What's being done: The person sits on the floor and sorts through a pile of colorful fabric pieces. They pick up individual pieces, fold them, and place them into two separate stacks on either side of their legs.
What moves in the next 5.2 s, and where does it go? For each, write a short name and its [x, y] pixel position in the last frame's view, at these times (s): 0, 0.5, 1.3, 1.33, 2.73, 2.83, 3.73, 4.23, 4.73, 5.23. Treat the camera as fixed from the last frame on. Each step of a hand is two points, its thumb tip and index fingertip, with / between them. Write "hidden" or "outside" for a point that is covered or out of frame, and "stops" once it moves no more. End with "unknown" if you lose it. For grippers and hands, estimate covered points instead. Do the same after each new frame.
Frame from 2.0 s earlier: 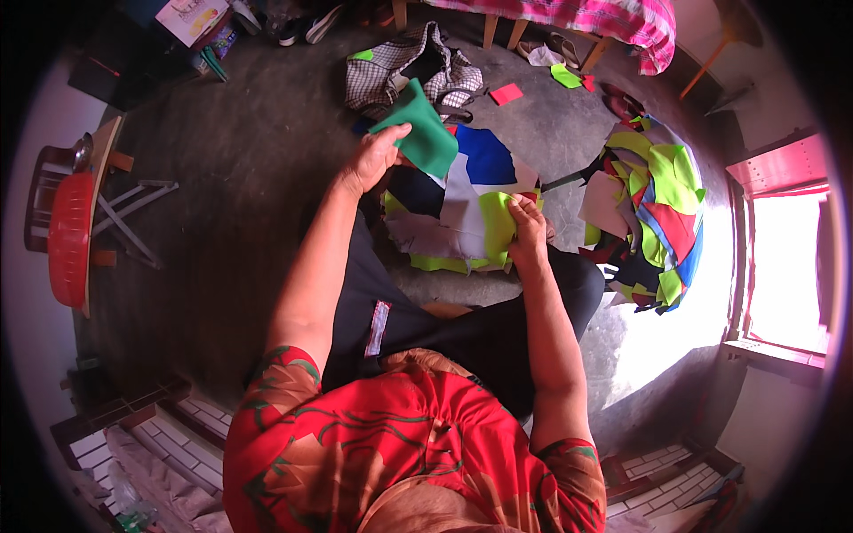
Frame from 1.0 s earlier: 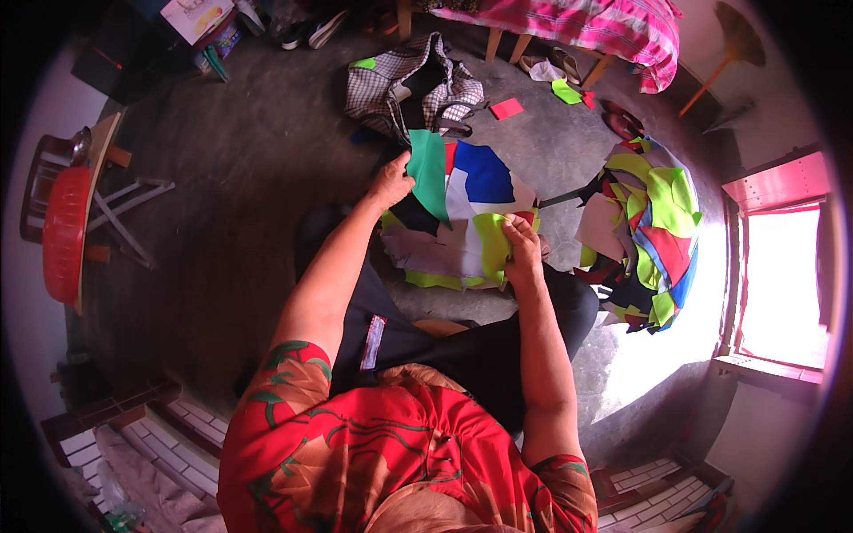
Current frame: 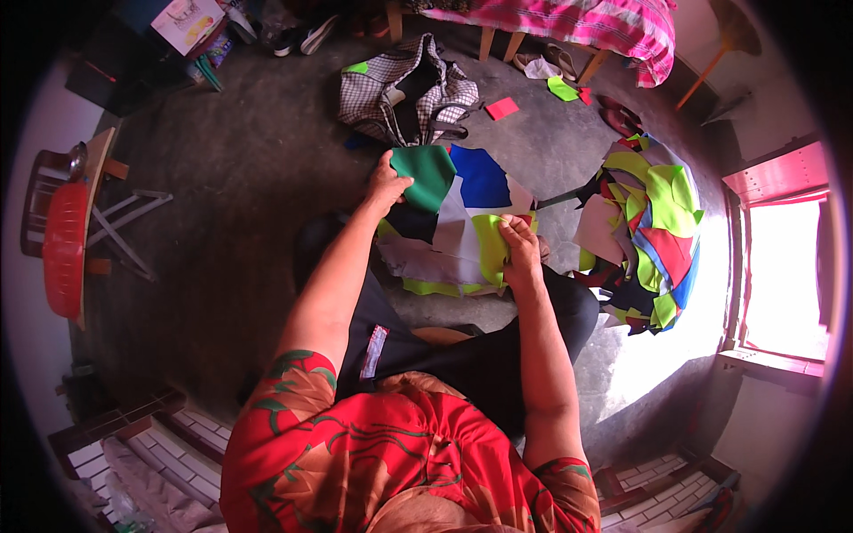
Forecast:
triangular neon yellow fabric piece: [489, 244] [485, 243] [485, 243] [484, 242] [488, 242] [489, 243] [473, 245] [426, 220] [414, 220] [411, 220]
left hand: [409, 182]/[393, 155] [419, 207]/[420, 182] [423, 190]/[413, 166] [421, 189]/[411, 166] [427, 194]/[427, 186] [428, 197]/[427, 189] [452, 231]/[460, 216] [414, 214]/[416, 202] [387, 217]/[385, 203] [389, 214]/[376, 190]
right hand: [503, 222]/[500, 219] [500, 221]/[498, 218] [500, 221]/[498, 218] [499, 220]/[496, 218] [502, 218]/[500, 215] [502, 219]/[500, 216] [496, 219]/[487, 217] [487, 227]/[483, 222] [485, 226]/[481, 222] [479, 229]/[476, 223]

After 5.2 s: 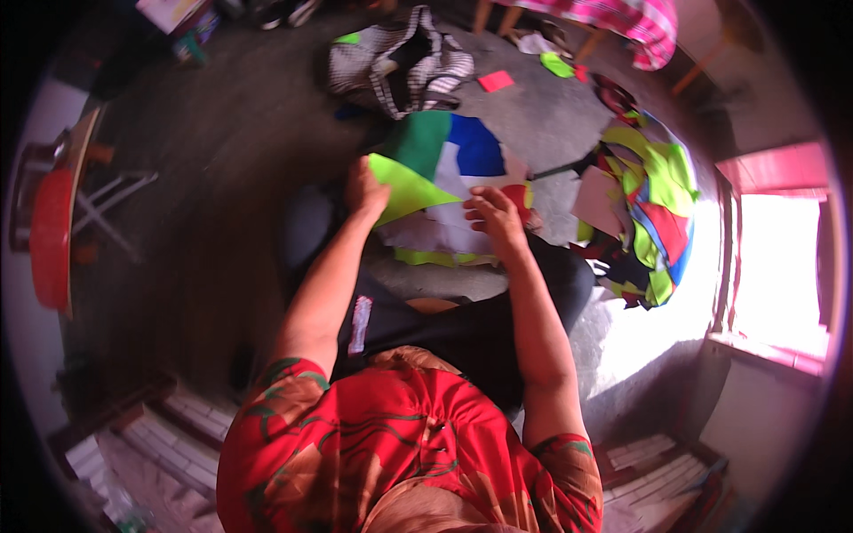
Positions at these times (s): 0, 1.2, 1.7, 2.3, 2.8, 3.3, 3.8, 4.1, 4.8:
blue fabric piece: [682, 259] [682, 259] [682, 259] [685, 246] [687, 242] [700, 190] [678, 190] stops
left hand: [383, 184]/[369, 159] [416, 207]/[419, 179] stops
right hand: [476, 199]/[473, 193] [514, 202]/[511, 194] [684, 254]/[702, 259] [682, 264]/[682, 261] [679, 252]/[680, 254] [684, 201]/[688, 199] [648, 192]/[664, 188] [645, 193]/[664, 186] [659, 188]/[663, 192]

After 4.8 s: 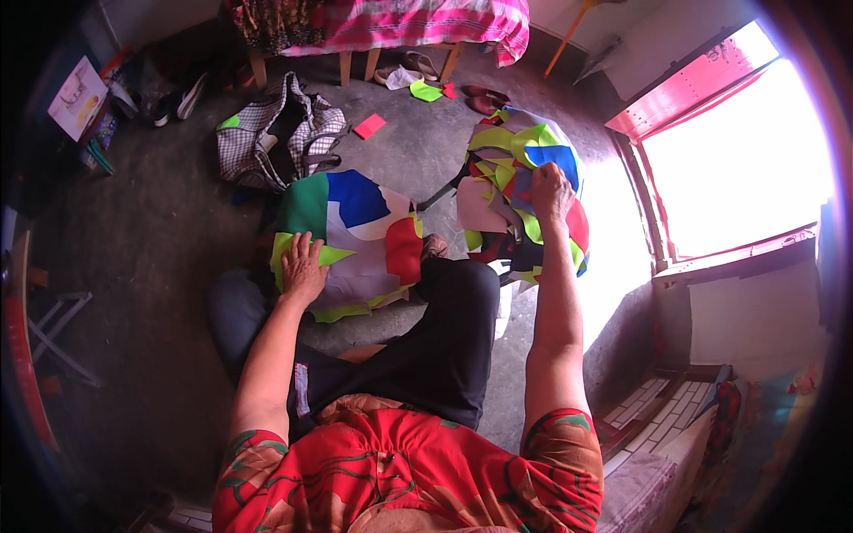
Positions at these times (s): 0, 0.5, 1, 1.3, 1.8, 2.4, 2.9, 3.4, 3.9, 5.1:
blue fabric piece: [556, 161] [501, 200] [431, 250] [406, 291] [414, 291] [396, 269] [405, 251] [407, 247] [405, 245] [338, 251]
rounded neon yellow fabric piece: [536, 140] [560, 153] [427, 201] [372, 245] [366, 264] [335, 269] [334, 225] [342, 212] stops
left hand: [326, 268]/[319, 241] [327, 269]/[320, 241] [332, 257]/[326, 236] [336, 239]/[354, 253] [346, 253]/[363, 253] [328, 269]/[330, 254] [337, 216]/[340, 204] [336, 224]/[331, 214] [337, 244]/[332, 233] [329, 250]/[329, 232]
right hand: [536, 169]/[542, 171] [571, 169]/[570, 174] [474, 200]/[453, 187] [410, 221]/[389, 221] [396, 229]/[385, 238] [390, 239]/[391, 238] [409, 234]/[411, 224] [411, 228]/[414, 221] [410, 227]/[409, 220] [387, 260]/[394, 254]

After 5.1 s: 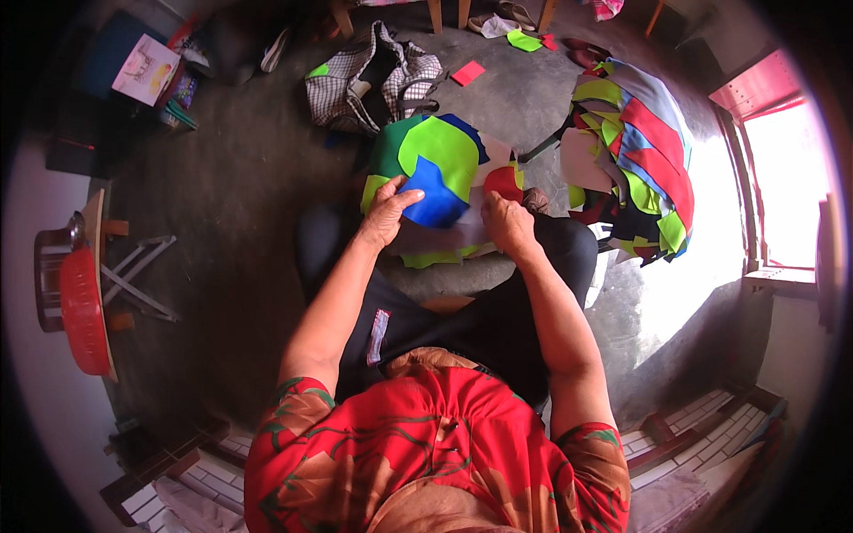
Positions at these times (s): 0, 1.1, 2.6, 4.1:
blue fabric piece: [432, 196] [481, 153] stops
smaller red fabric piece: [662, 177] [662, 177] [651, 156] [472, 208]
larger red fabric piece: [654, 131] [654, 131] [654, 131] [484, 259]
left hand: [422, 194]/[423, 176] [435, 164]/[429, 149] [408, 202]/[408, 196] [428, 217]/[430, 190]
right hand: [483, 210]/[491, 204] [463, 235]/[467, 223] [656, 169]/[665, 152] [472, 198]/[467, 199]

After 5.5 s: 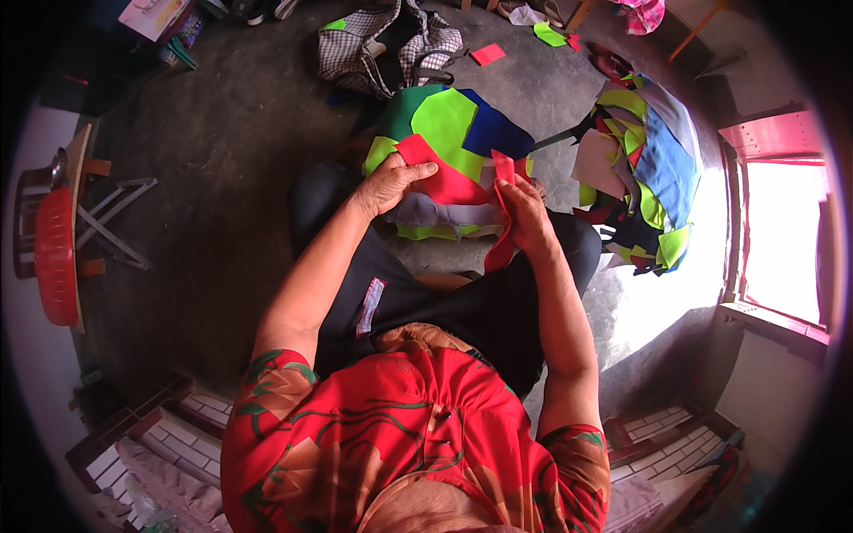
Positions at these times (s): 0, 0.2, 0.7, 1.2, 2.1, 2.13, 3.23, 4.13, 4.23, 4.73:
smaller red fabric piece: [440, 175] [414, 148] [445, 175] [440, 196] stops
larger red fabric piece: [503, 211] [516, 204] [532, 209] [531, 207] [507, 202] [507, 202] [476, 162] [484, 187] [486, 186] [491, 180]
left hand: [433, 165]/[441, 149] [420, 154]/[421, 141] [432, 184]/[434, 173] [417, 185]/[413, 184] [461, 203]/[450, 186] [462, 204]/[454, 188] [479, 151]/[485, 141] [462, 226]/[450, 207] [458, 227]/[456, 204] [444, 237]/[460, 205]
right hand: [502, 181]/[498, 181] [530, 171]/[527, 168] [551, 171]/[549, 171] [549, 170]/[547, 167] [531, 170]/[517, 164] [531, 169]/[516, 164] [549, 169]/[544, 163] [544, 170]/[544, 162] [542, 169]/[543, 161] [536, 172]/[538, 164]

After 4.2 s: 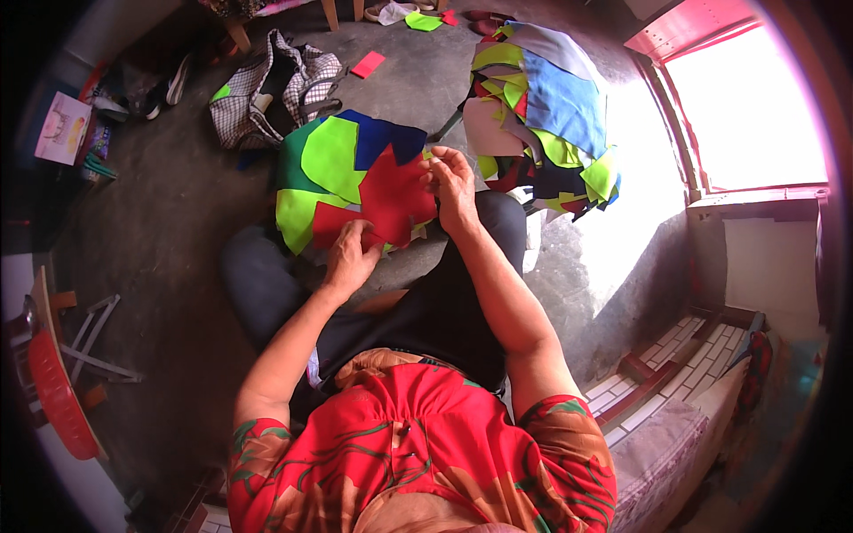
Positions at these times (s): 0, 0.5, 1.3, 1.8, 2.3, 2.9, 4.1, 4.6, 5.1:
right hand: [435, 160]/[434, 152] [428, 166]/[429, 157] [394, 226]/[396, 214] [394, 249]/[396, 235] [394, 249]/[388, 228] [389, 248]/[393, 234] [572, 73]/[576, 61] [562, 71]/[567, 71] [561, 77]/[565, 66]

